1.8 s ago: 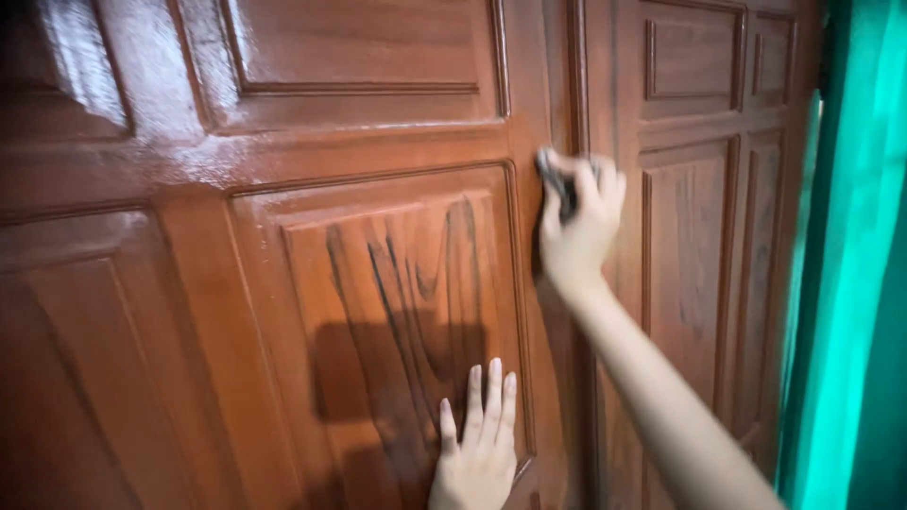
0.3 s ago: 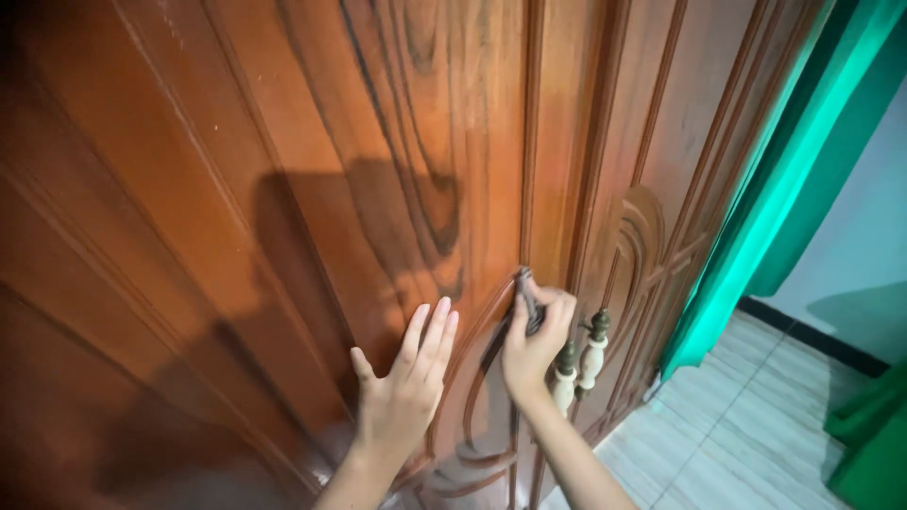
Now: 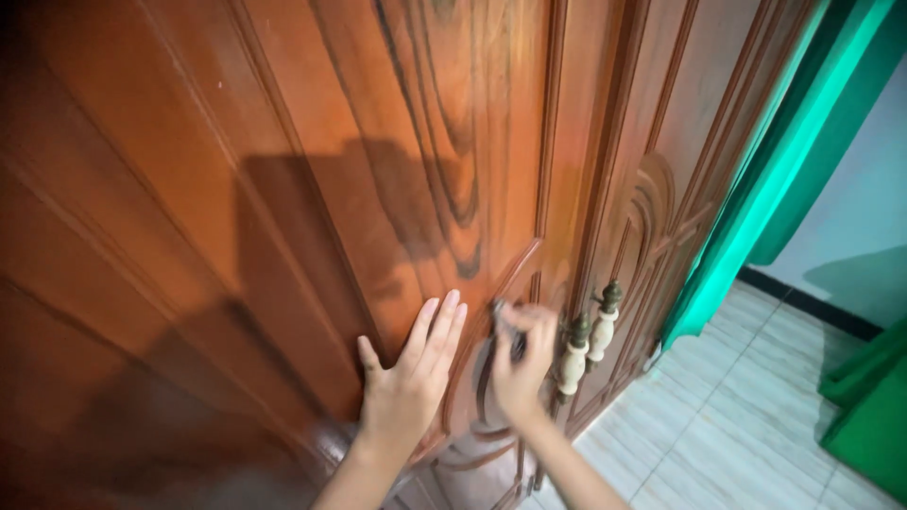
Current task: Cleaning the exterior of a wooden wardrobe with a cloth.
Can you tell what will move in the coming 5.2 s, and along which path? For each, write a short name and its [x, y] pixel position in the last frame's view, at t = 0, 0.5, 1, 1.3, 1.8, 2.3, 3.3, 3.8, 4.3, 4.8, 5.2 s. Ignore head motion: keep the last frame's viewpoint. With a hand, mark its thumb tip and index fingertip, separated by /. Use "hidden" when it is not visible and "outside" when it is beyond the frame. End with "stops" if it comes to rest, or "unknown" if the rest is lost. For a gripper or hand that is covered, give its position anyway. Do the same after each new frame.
gray cloth: [507, 329] [468, 408] [465, 420] [500, 434] [513, 377] [511, 378] [525, 333] [537, 319] [520, 350] [542, 309] [531, 339]
left hand: [441, 355]/[456, 304] [433, 361]/[454, 309] [433, 359]/[456, 307] [436, 361]/[458, 309] [443, 362]/[460, 310] [443, 358]/[462, 311] [474, 333]/[487, 285] stops
right hand: [500, 324]/[506, 316] [469, 408]/[471, 397] [468, 417]/[473, 402] [493, 425]/[501, 415] [511, 371]/[521, 365] [512, 370]/[523, 360] [526, 344]/[521, 324] [534, 339]/[532, 314] [518, 359]/[515, 341] [534, 300]/[543, 294] [521, 331]/[529, 322]

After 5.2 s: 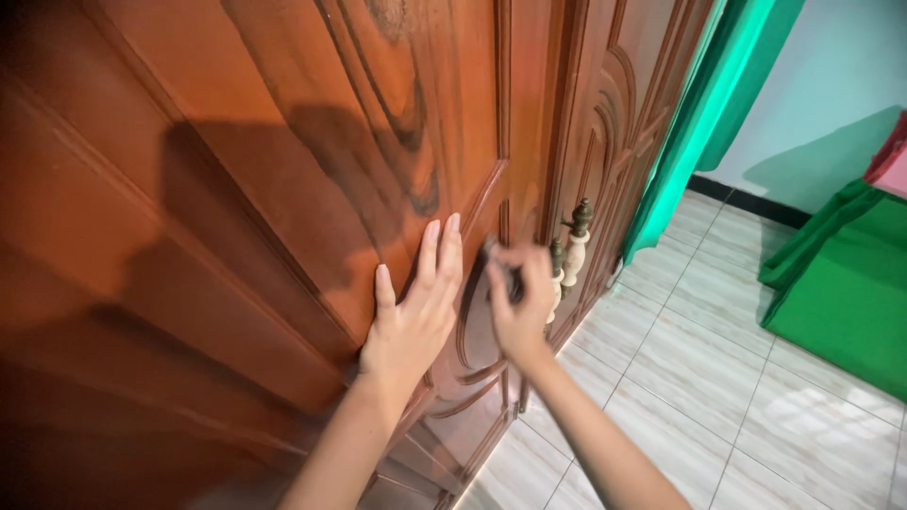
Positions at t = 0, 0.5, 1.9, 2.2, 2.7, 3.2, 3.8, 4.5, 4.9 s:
gray cloth: [505, 272] [510, 278] [498, 375] [522, 311] [507, 241] [521, 339] [507, 374] [544, 214] [544, 249]
left hand: [439, 283]/[448, 229] [437, 279]/[448, 226] [434, 277]/[442, 228] [432, 282]/[440, 234] [432, 287]/[438, 237] [433, 279]/[437, 236] [457, 269]/[458, 224] [456, 277]/[474, 216] [459, 268]/[478, 206]
right hand: [493, 265]/[500, 254] [504, 289]/[504, 270] [493, 390]/[484, 364] [515, 311]/[520, 295] [497, 256]/[498, 231] [514, 349]/[510, 326] [511, 364]/[507, 361] [533, 226]/[540, 194] [532, 270]/[535, 235]

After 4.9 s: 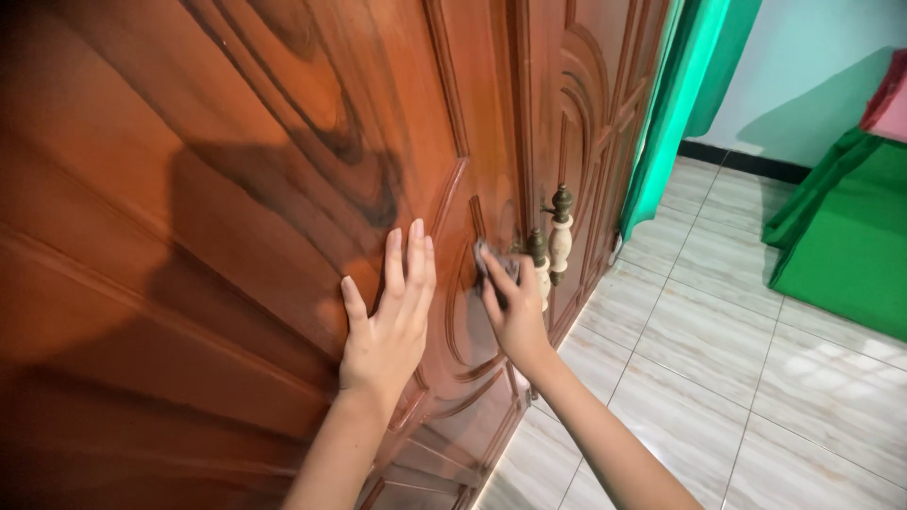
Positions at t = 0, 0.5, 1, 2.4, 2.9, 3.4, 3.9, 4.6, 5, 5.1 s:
gray cloth: [495, 264] [524, 78] [520, 79] outside outside outside outside outside outside outside
left hand: [410, 292]/[419, 235] [428, 280]/[438, 223] [442, 290]/[450, 233] [493, 37]/outside outside outside outside outside outside outside
right hand: [486, 284]/[484, 252] [518, 115]/[527, 69] [507, 94]/[515, 47] unknown

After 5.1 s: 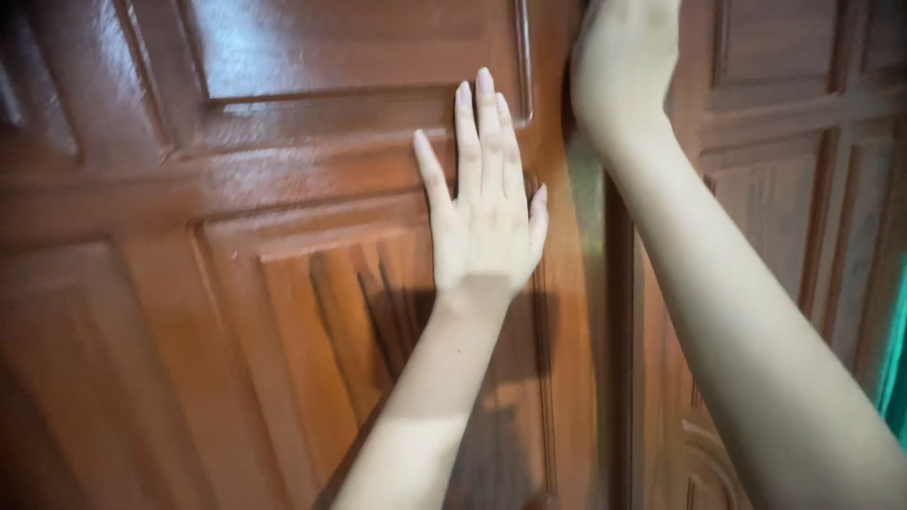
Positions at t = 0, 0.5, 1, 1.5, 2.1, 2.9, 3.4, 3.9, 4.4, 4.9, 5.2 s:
gray cloth: [584, 121] [605, 240] [413, 194] [124, 166] [239, 372] [203, 293] outside [136, 235] outside outside outside
left hand: [539, 188]/[494, 98] [470, 310]/[450, 230] [185, 316]/[58, 227] [158, 341]/[54, 248] [141, 319]/[55, 254] [115, 319]/[69, 251] [88, 387]/[50, 320] [48, 432]/outside outside outside outside
right hand: [607, 8]/[608, 2] [604, 257]/[623, 235] [410, 197]/[412, 172] [131, 175]/[98, 127] [242, 377]/[202, 353] [213, 304]/[170, 279] outside [150, 260]/[128, 241] outside outside outside

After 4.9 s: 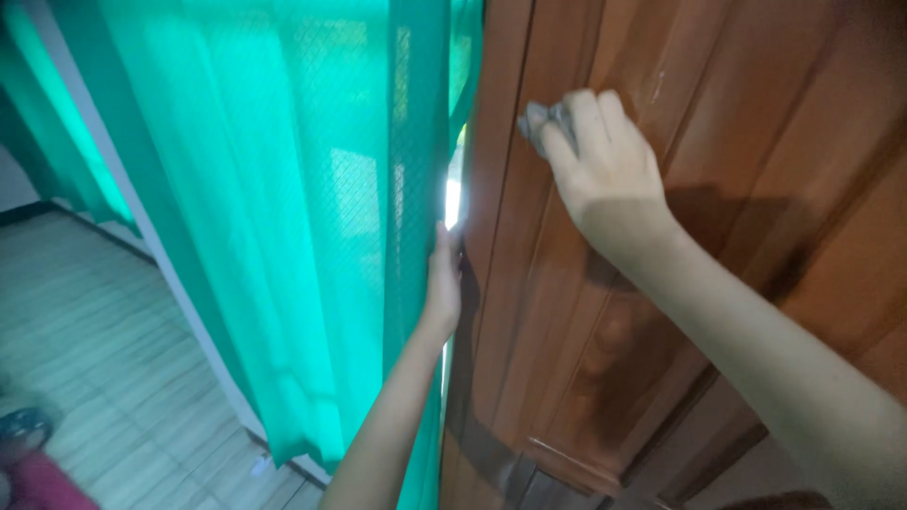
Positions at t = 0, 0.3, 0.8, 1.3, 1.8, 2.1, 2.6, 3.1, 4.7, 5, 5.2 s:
gray cloth: [544, 123] [467, 296] [469, 294] [461, 354] [468, 362] [528, 283] outside outside hidden hidden outside
left hand: [439, 226]/[460, 214] [403, 237]/[429, 221] [397, 253]/[418, 233] [400, 256]/[416, 233] [425, 246]/[428, 219] [464, 246]/[469, 229] [742, 72]/outside outside outside outside outside
right hand: [543, 147]/[541, 129] [490, 319]/[466, 291] [493, 309]/[475, 291] [487, 372]/[467, 353] [487, 382]/[475, 367] [537, 300]/[521, 275] outside outside unknown

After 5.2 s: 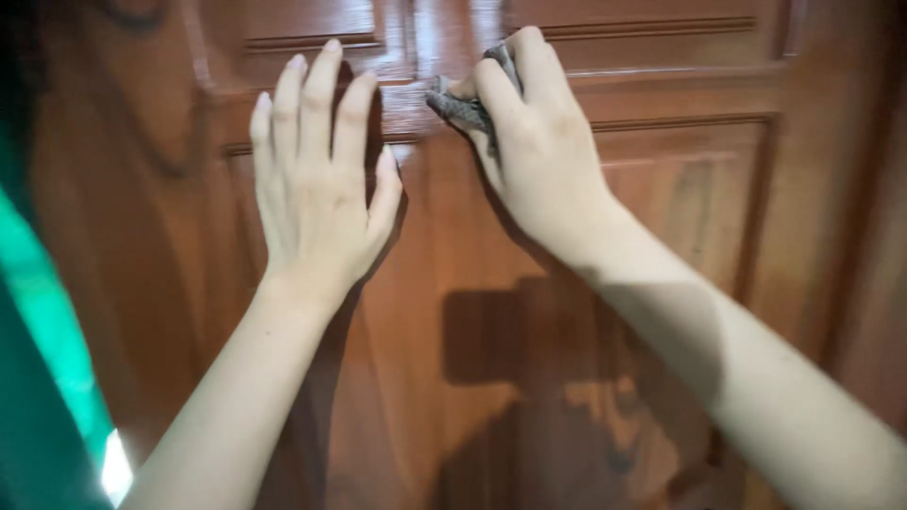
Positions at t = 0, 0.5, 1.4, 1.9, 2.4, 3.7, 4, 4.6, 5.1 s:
gray cloth: [472, 103] [733, 87] [592, 236] [601, 97] [592, 310] [591, 502] [564, 471] [533, 93] [512, 241]
left hand: [384, 158]/[360, 85] [367, 170]/[362, 83] [529, 226]/[509, 122] [513, 248]/[505, 159] [512, 263]/[503, 180] [509, 384]/[524, 361] [545, 413]/[543, 398] [468, 172]/[464, 102] [478, 181]/[466, 119]
right hand: [472, 116]/[478, 96] [735, 102]/[736, 86] [586, 233]/[591, 221] [595, 105]/[604, 98] [586, 313]/[593, 297] [607, 474]/[593, 455] [577, 431]/[578, 423] [525, 93]/[545, 48] [516, 241]/[518, 208]

